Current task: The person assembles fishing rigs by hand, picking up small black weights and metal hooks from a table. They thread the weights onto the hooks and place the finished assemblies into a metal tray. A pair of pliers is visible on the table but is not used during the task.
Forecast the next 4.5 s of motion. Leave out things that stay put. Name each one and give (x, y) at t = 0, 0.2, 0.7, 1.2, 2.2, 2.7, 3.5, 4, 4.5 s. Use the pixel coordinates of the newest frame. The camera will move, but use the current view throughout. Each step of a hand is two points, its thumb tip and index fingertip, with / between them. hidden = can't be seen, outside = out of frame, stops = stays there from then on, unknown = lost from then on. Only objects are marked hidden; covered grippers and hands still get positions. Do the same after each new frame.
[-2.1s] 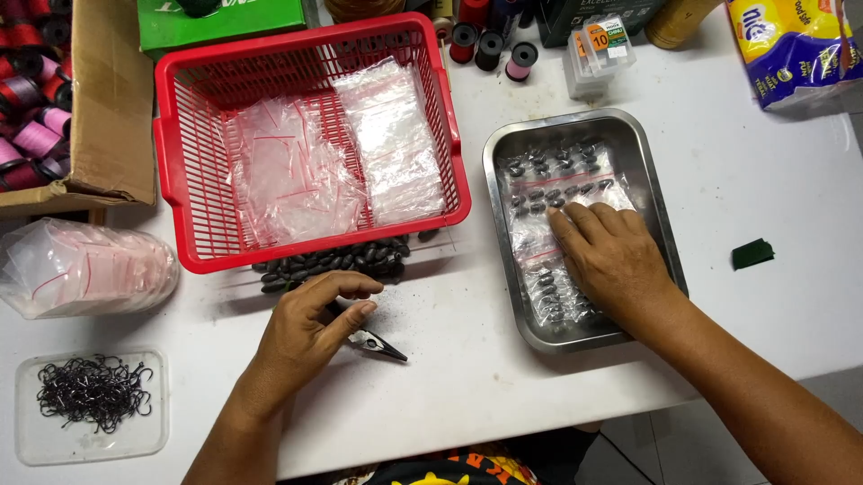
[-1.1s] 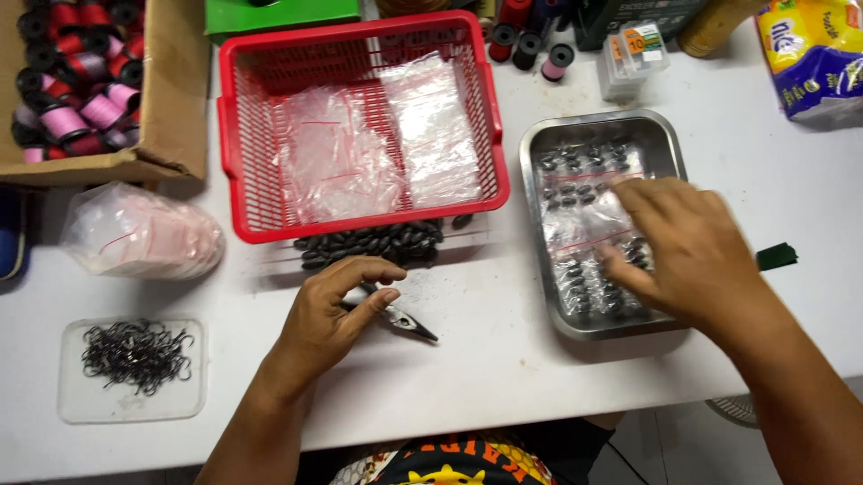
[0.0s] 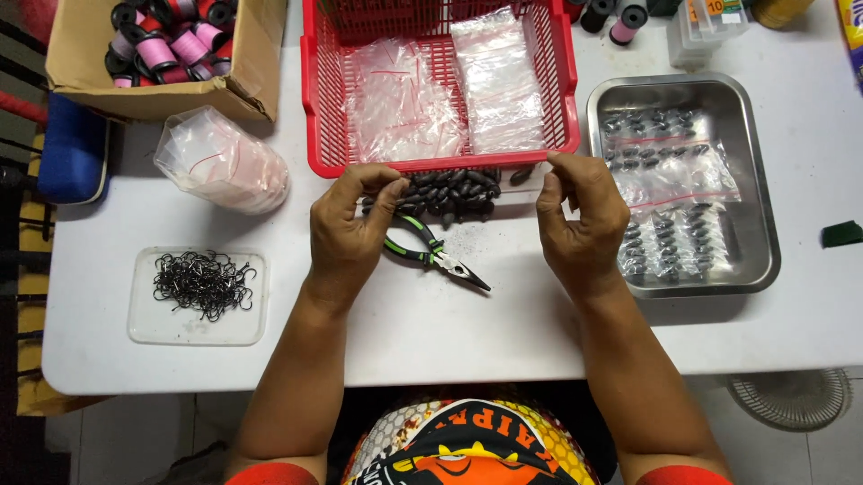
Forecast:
small black oval weight: hidden hidden hidden (477, 206) (479, 210) (477, 206) (471, 214) (459, 217) (447, 211)
thin fishing line: (477, 170) (480, 168) hidden hidden hidden hidden hidden hidden (501, 178)
left hand: (397, 181)/(399, 177) (394, 176)/(398, 180) (372, 172)/(377, 154) (387, 177)/(394, 164) (465, 218)/(469, 201) (467, 218)/(474, 199) (472, 221)/(475, 196) (468, 227)/(460, 216) (452, 215)/(444, 205)
right hand: (555, 173)/(549, 156) (569, 176)/(562, 158) (509, 192)/(505, 180) (475, 213)/(478, 207) (477, 218)/(481, 205) (477, 217)/(478, 202) (473, 216)/(468, 204) (469, 210)/(458, 199) (555, 151)/(559, 146)

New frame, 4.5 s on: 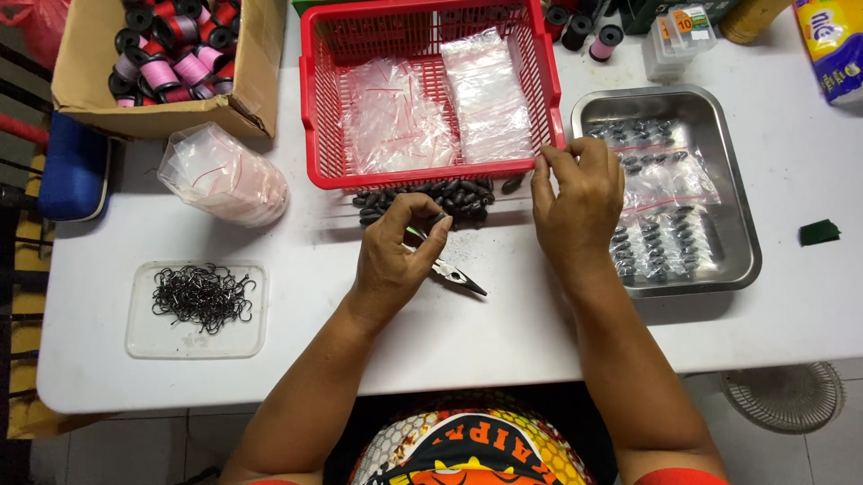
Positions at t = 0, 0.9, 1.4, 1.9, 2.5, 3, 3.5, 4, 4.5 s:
small black oval weight: (442, 218) (455, 154) (453, 171) (466, 177) (469, 180) (473, 183) (477, 186) (473, 191) (469, 190)
thin fishing line: (492, 186) (492, 145) (480, 167) (484, 182) (481, 185) (484, 183) (487, 188) hidden hidden
left hand: (447, 222)/(439, 212) (465, 152)/(457, 144) (460, 172)/(456, 156) (468, 182)/(464, 167) (472, 183)/(468, 166) (477, 191)/(471, 173) (479, 192)/(472, 181) stops
right hand: (542, 159)/(546, 154) (531, 148)/(519, 134) (519, 171)/(504, 166) (511, 193)/(498, 181) (504, 202)/(492, 189) (497, 188)/(491, 177) (499, 189)/(490, 179) (478, 189)/(477, 185) (490, 190)/(483, 187)

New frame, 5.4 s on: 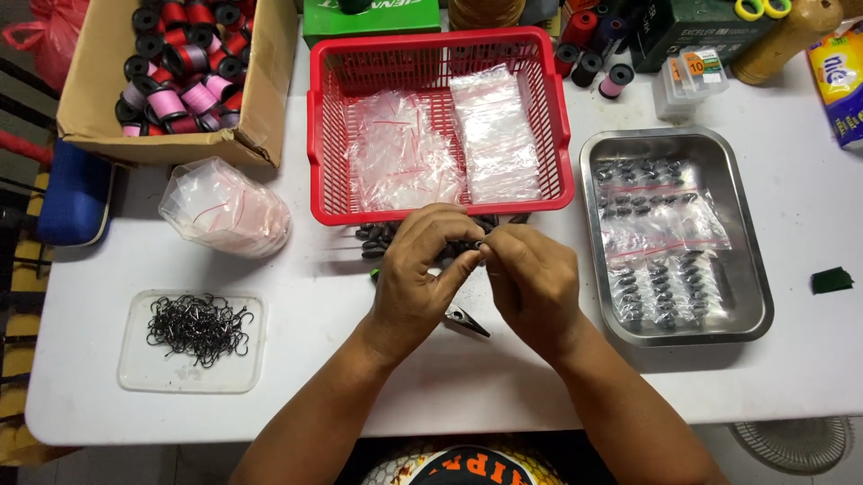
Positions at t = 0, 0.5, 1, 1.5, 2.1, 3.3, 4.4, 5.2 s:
right hand: (481, 243)/(480, 244) (482, 242)/(481, 244) (498, 242)/(496, 239) (512, 244)/(506, 245) (490, 241)/(485, 250) (500, 254)/(498, 251) (496, 242)/(494, 247) (486, 242)/(489, 249)

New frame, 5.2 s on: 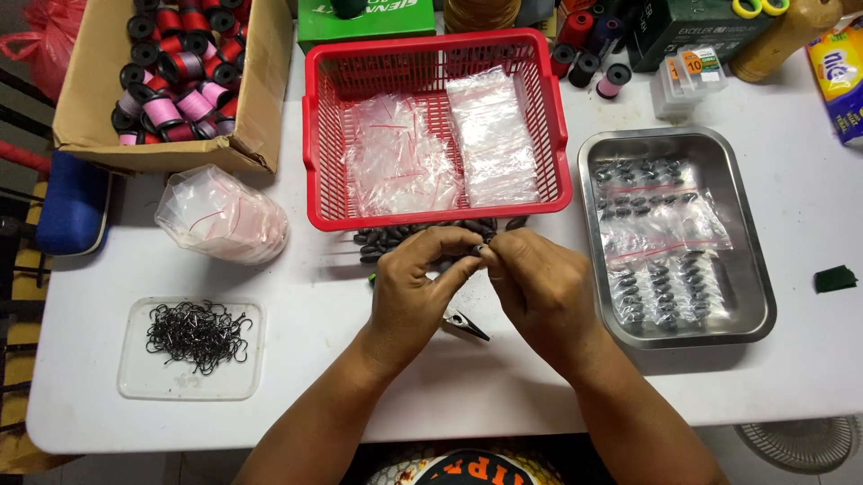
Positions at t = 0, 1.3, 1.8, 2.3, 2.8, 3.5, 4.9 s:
right hand: (484, 247)/(487, 254) (486, 258)/(485, 257) (485, 256)/(483, 259) (502, 261)/(498, 259) (489, 251)/(494, 254) (482, 246)/(486, 249) (481, 250)/(480, 255)

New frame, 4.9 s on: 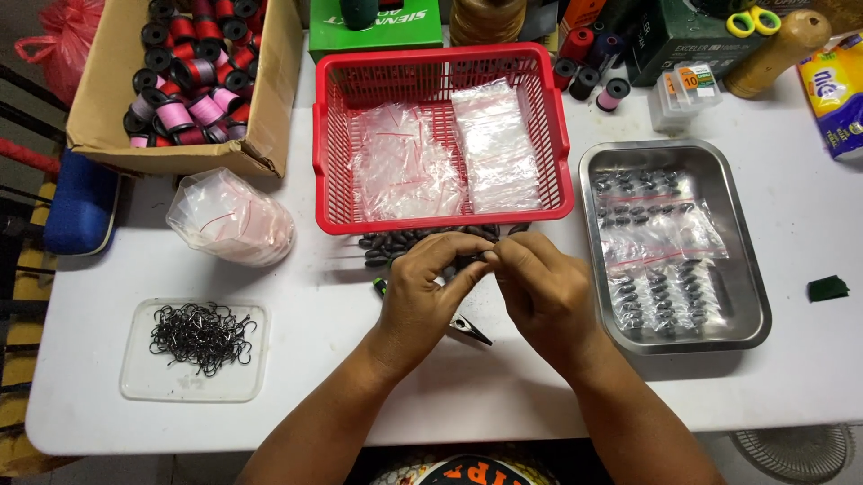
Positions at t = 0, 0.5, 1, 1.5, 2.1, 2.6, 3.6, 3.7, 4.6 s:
right hand: (490, 253)/(488, 258) (493, 244)/(490, 254) (501, 258)/(503, 257) (517, 268)/(521, 264) (509, 261)/(515, 261) (516, 263)/(519, 262) (501, 262)/(504, 265) (513, 265)/(517, 264) (519, 262)/(522, 266)

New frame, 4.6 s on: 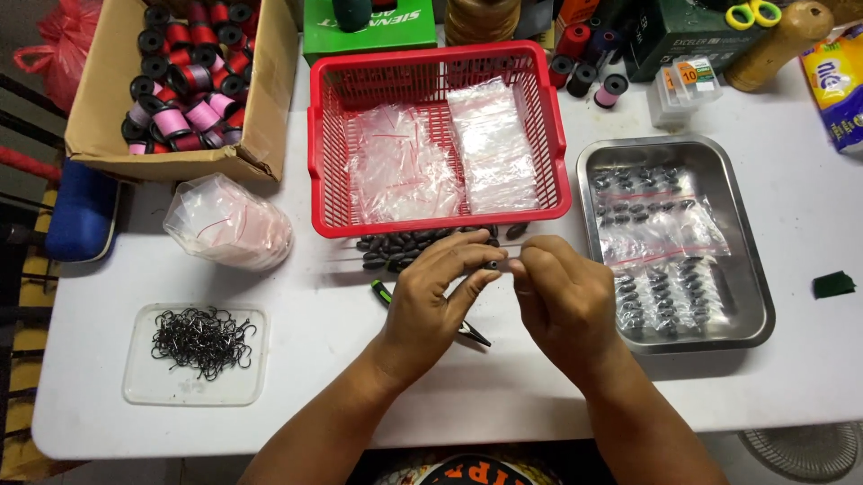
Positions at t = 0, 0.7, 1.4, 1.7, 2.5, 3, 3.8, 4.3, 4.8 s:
right hand: (513, 264)/(517, 268) (515, 267)/(522, 269) (513, 269)/(520, 274) (493, 267)/(508, 274) (493, 265)/(509, 277) (487, 260)/(500, 271) (509, 252)/(515, 264) (502, 255)/(514, 263) (484, 260)/(497, 264)

